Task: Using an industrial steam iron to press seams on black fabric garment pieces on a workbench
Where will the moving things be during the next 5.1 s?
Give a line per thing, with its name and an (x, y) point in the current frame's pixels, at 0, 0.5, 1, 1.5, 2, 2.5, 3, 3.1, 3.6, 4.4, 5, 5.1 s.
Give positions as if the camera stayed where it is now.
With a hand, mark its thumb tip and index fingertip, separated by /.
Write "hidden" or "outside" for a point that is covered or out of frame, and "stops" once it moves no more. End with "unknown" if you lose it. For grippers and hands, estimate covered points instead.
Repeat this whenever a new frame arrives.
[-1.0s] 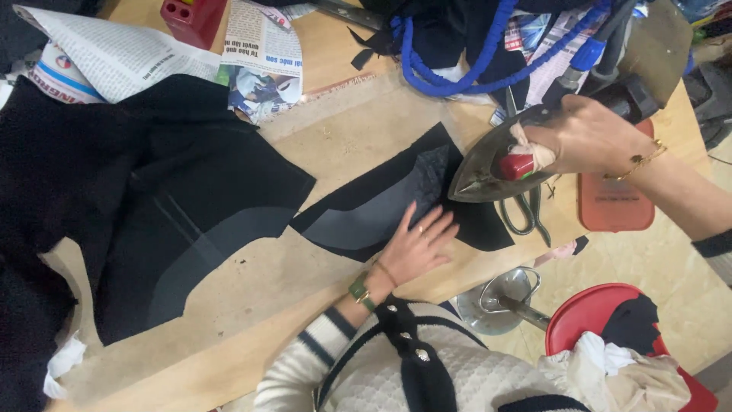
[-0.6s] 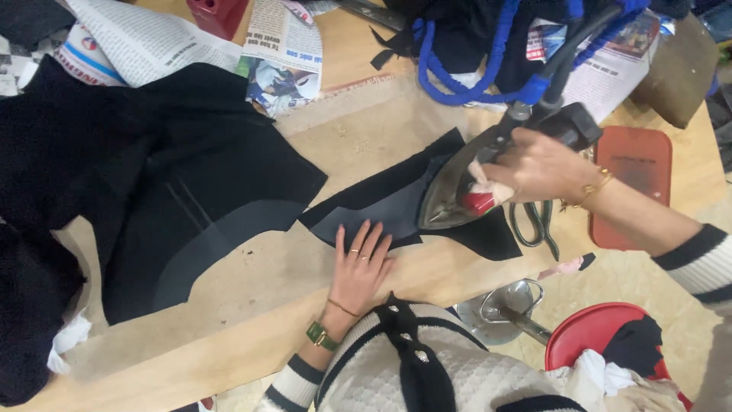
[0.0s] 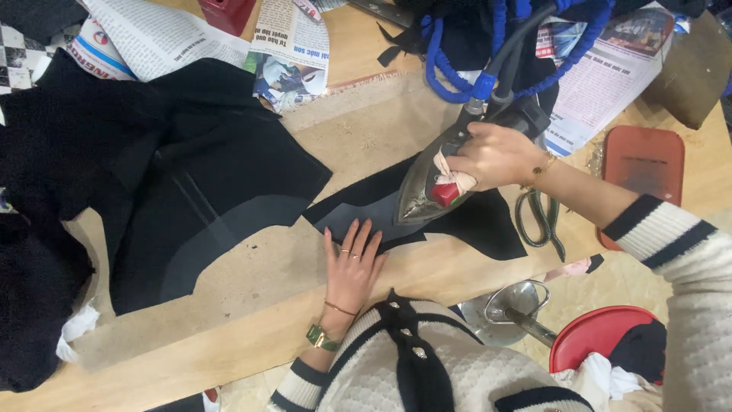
left hand: (388, 252)/(380, 234) (380, 249)/(371, 230) (377, 248)/(367, 229) (371, 247)/(362, 230) (370, 246)/(360, 230) (362, 245)/(353, 230) stops
right hand: (455, 178)/(458, 168) (453, 181)/(456, 165) (444, 174)/(458, 160) (453, 190)/(459, 171) (446, 188)/(458, 170) (443, 175)/(455, 160) (444, 185)/(458, 168) (442, 183)/(457, 167) (446, 187)/(459, 170) (450, 186)/(466, 170) (446, 192)/(461, 176) (441, 186)/(457, 172)

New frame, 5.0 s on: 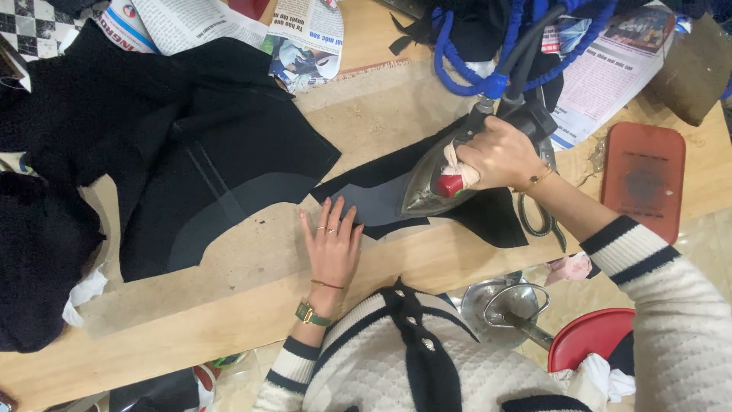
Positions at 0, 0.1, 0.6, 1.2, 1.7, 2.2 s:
steam iron with red-tipped handle: (467, 164) (463, 161) (458, 169) (434, 183) (392, 199) (386, 195)
left hand: (363, 224)/(355, 209) (363, 225)/(355, 209) (362, 224)/(354, 209) (344, 222)/(337, 209) (323, 215)/(318, 205) (319, 217)/(315, 207)
right hand: (451, 175)/(466, 160) (446, 169)/(463, 156) (444, 183)/(459, 166) (415, 190)/(427, 175) (379, 202)/(382, 185) (379, 191)/(383, 185)

